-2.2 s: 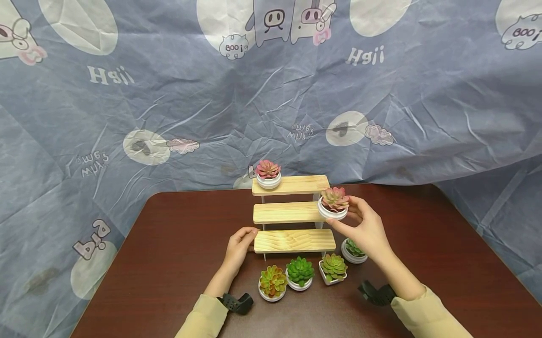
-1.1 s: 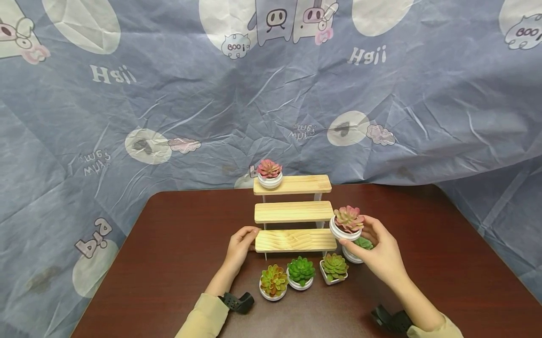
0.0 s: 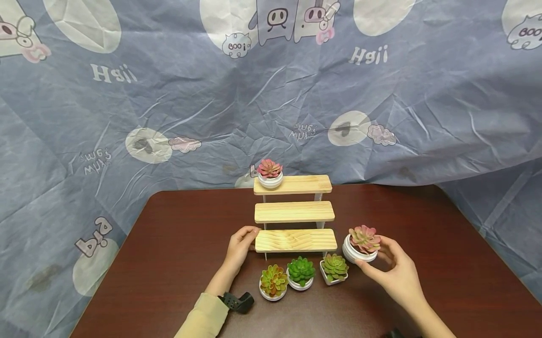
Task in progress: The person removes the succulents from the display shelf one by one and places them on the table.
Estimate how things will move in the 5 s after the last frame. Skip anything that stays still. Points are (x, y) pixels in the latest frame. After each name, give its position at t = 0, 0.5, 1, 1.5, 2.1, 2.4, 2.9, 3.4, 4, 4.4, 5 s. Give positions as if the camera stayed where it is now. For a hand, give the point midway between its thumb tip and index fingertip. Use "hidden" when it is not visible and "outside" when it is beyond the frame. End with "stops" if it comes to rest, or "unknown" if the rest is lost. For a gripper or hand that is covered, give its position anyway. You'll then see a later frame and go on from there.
pink-green succulent in white pot: (362, 244) (367, 255) (370, 264) (371, 271) (369, 276) (368, 277) (365, 279) stops
right hand: (371, 251) (375, 262) (377, 270) (379, 277) (378, 282) (377, 283) (374, 283) (373, 284) (372, 283) (373, 278) (371, 269)

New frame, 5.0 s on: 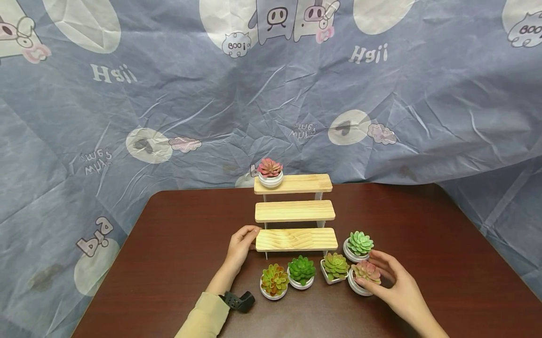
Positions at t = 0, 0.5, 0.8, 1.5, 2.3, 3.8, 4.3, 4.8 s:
right hand: (371, 268) (366, 257) (359, 249) (347, 227) (335, 209) (313, 190) (305, 184) (300, 179)

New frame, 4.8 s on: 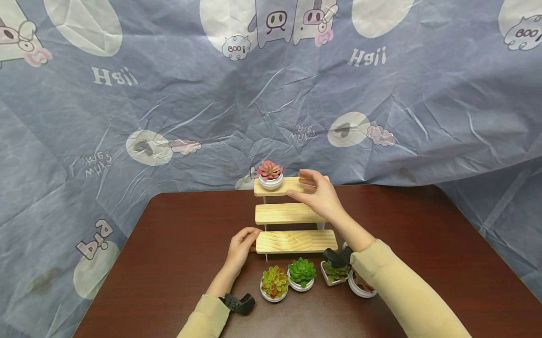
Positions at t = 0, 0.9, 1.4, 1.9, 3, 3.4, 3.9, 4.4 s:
right hand: (300, 180) (293, 177) (287, 177) (282, 176) (279, 175) (280, 176) (282, 178) (285, 181)

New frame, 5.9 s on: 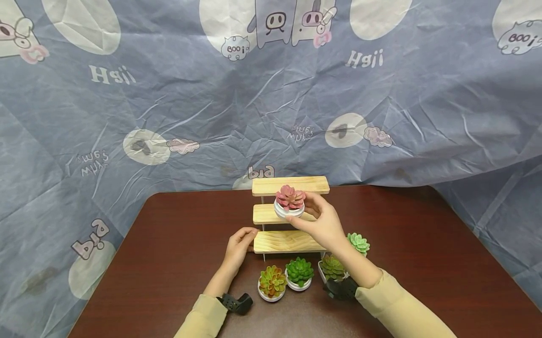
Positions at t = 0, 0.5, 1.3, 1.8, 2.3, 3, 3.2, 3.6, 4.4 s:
bright pink succulent in white pot: (290, 202) (294, 213) (300, 233) (302, 248) (303, 260) (303, 280) (302, 286) (302, 289) (301, 302)
right hand: (298, 206) (303, 218) (309, 237) (310, 252) (311, 263) (310, 284) (310, 289) (310, 292) (309, 305)

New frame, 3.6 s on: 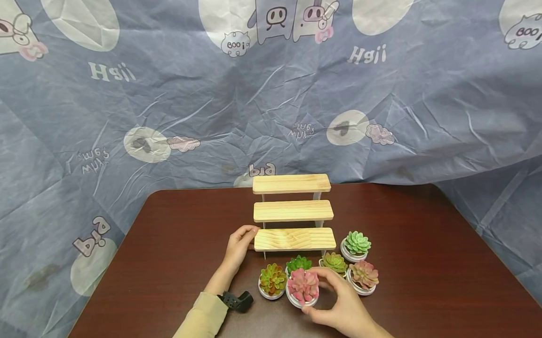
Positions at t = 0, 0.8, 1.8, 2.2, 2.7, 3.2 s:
bright pink succulent in white pot: (302, 288) (302, 300) (301, 307) stops
right hand: (310, 291) (310, 303) (310, 310) stops

